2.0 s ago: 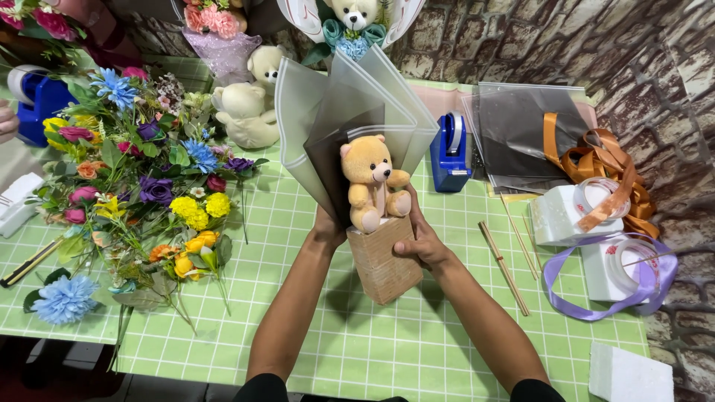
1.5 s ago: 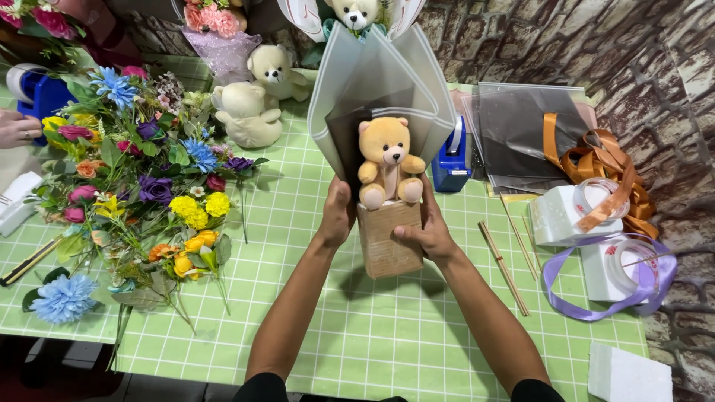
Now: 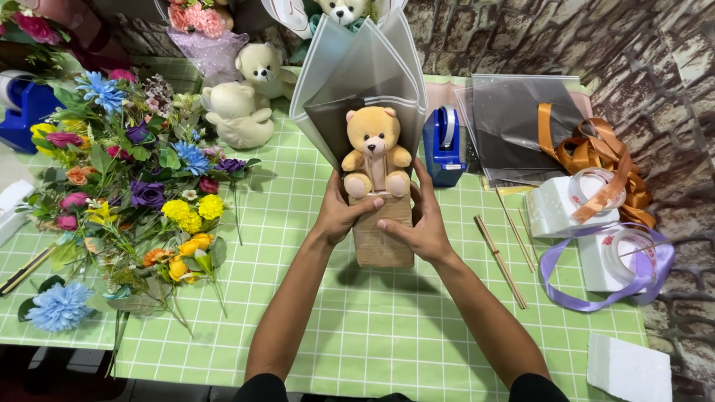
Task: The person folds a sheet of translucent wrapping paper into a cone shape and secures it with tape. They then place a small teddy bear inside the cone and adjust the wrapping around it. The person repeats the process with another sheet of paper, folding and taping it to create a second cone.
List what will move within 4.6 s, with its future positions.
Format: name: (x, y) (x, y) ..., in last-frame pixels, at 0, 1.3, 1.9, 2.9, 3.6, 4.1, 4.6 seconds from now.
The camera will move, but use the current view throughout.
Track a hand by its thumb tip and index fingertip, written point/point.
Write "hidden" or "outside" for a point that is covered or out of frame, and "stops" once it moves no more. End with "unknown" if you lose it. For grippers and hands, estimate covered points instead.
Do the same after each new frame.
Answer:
teddy bear bouquet with brown base and translucent wrap: (373, 151) (378, 150) (341, 139) (365, 145) (411, 164) (413, 165) (423, 167)
left hand: (382, 208)/(360, 163) (386, 210)/(365, 163) (356, 195)/(328, 155) (378, 212)/(354, 164) (414, 217)/(388, 165) (411, 214)/(373, 150) (417, 222)/(382, 152)
right hand: (384, 224)/(420, 157) (380, 229)/(420, 157) (376, 236)/(386, 187) (380, 240)/(385, 180) (410, 216)/(447, 138) (409, 214)/(459, 150) (467, 181)/(474, 149)

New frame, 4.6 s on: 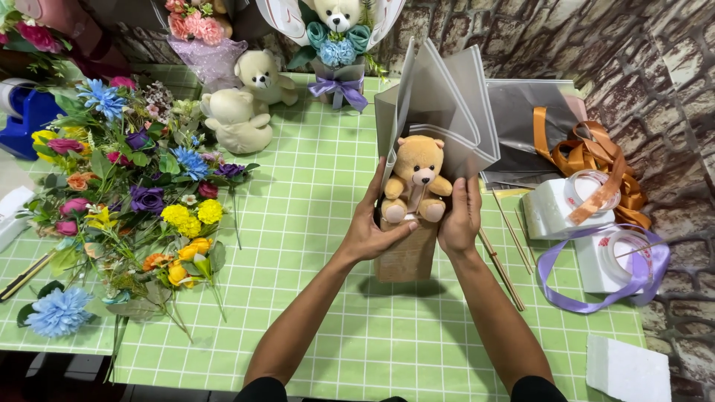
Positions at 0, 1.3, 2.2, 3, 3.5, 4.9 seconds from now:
teddy bear bouquet with brown base and translucent wrap: (420, 170) (419, 170) (415, 169) (403, 166) (417, 163) (361, 147)
left hand: (414, 224)/(379, 155) (414, 220)/(394, 162) (412, 223)/(392, 171) (406, 224)/(383, 169) (412, 217)/(377, 154) (380, 211)/(349, 163)
right hand: (464, 183)/(470, 151) (463, 178)/(473, 147) (451, 185)/(464, 149) (433, 208)/(451, 148) (435, 205)/(454, 145) (391, 259)/(403, 174)

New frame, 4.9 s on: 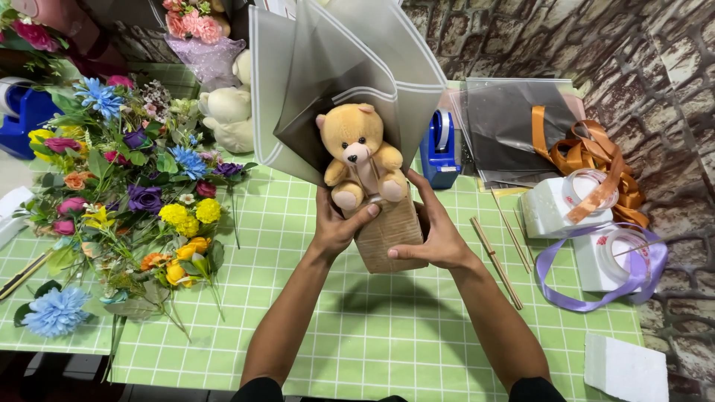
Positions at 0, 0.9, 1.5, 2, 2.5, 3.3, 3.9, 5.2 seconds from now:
teddy bear bouquet with brown base and translucent wrap: (360, 145) (355, 139) (345, 138) (345, 146) (354, 150) (349, 149) (340, 145) (355, 149)
left hand: (378, 210)/(348, 161) (399, 185)/(368, 165) (369, 165)/(365, 162) (385, 176)/(371, 176) (369, 186)/(364, 169) (376, 190)/(367, 173) (359, 185)/(350, 168) (381, 201)/(363, 182)
right hand: (390, 257)/(402, 172) (403, 205)/(404, 162) (396, 219)/(400, 171) (389, 212)/(389, 182) (405, 215)/(396, 204) (394, 219)/(385, 207) (456, 159)/(456, 160) (393, 207)/(390, 176)

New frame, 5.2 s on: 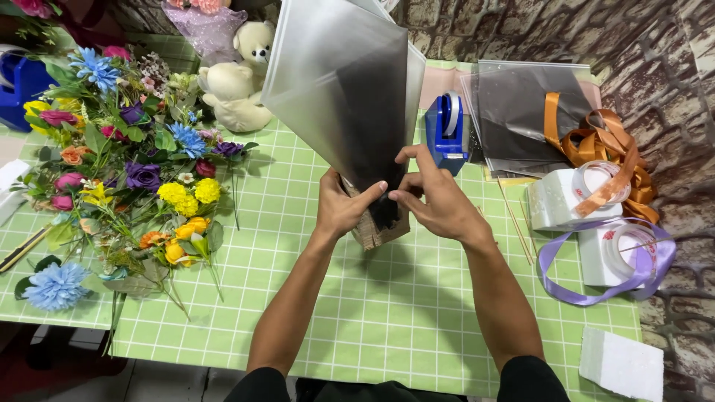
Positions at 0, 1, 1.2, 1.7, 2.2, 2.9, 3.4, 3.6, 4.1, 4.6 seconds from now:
teddy bear bouquet with brown base and translucent wrap: (360, 132) (361, 139) (357, 136) (361, 131) (356, 133) (350, 133) (332, 131) (328, 131) (320, 132) (314, 129)
left hand: (385, 187)/(367, 167) (379, 186)/(370, 166) (384, 187)/(371, 165) (382, 188)/(369, 159) (385, 188)/(368, 159) (377, 175)/(362, 152) (361, 162)/(338, 145) (358, 160)/(335, 145) (353, 158)/(329, 144) (355, 162)/(326, 146)
right hand: (397, 194)/(396, 162) (404, 196)/(403, 168) (397, 199)/(414, 166) (398, 193)/(429, 167) (393, 196)/(421, 166) (400, 203)/(427, 155) (455, 137)/(447, 144) (456, 132)/(447, 138) (460, 168)/(460, 176) (407, 184)/(394, 168)

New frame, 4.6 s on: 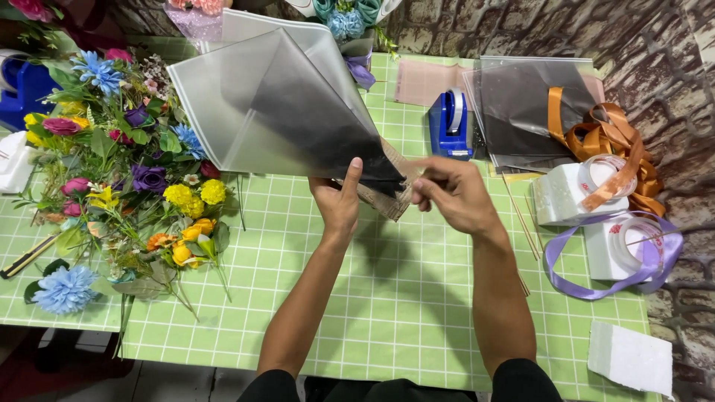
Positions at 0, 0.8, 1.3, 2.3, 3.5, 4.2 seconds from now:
teddy bear bouquet with brown base and translucent wrap: (318, 128) (309, 126) (326, 126) (342, 127) (387, 136) (378, 157)
left hand: (360, 161)/(331, 146) (359, 162)/(325, 146) (366, 161)/(335, 142) (372, 162)/(341, 141) (327, 160)/(346, 144) (380, 200)/(356, 144)
right hand: (414, 182)/(401, 167) (370, 187)/(395, 153) (388, 181)/(422, 142) (420, 156)/(418, 153) (389, 212)/(417, 138) (376, 208)/(415, 138)

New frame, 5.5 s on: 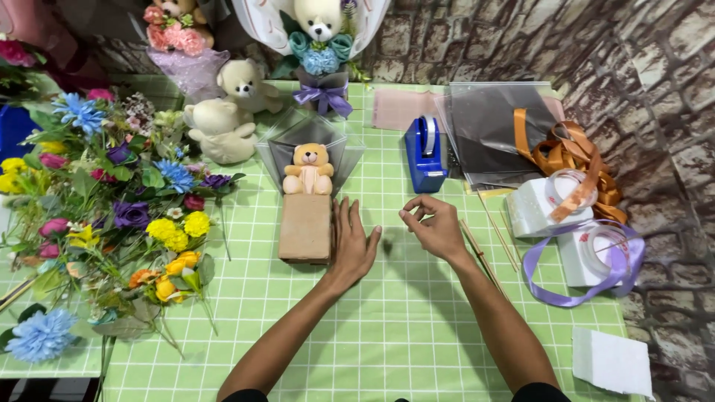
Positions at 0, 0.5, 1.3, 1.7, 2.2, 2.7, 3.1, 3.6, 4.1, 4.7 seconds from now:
translucent gray-black wrapping sheet: (500, 130) (500, 130) (500, 130) (500, 130) (500, 130) (491, 131) (549, 74) (572, 85) (495, 108) (378, 253)
left hand: (378, 229)/(357, 204) (386, 206)/(375, 186) (371, 206)/(371, 208) (356, 190)/(355, 192) (362, 196)/(364, 199) (365, 199)/(365, 201) (364, 197)/(362, 204) (365, 195)/(362, 203) (364, 203)/(361, 207) (363, 253)/(357, 233)
right hand: (403, 211)/(404, 208) (555, 112)/(557, 121) (582, 110)/(583, 114) (592, 119)/(596, 120) (506, 155)/(504, 151) (495, 154)/(492, 151) (638, 56)/(643, 55) (667, 55)/(678, 45) (489, 138)/(490, 128) (372, 265)/(369, 253)

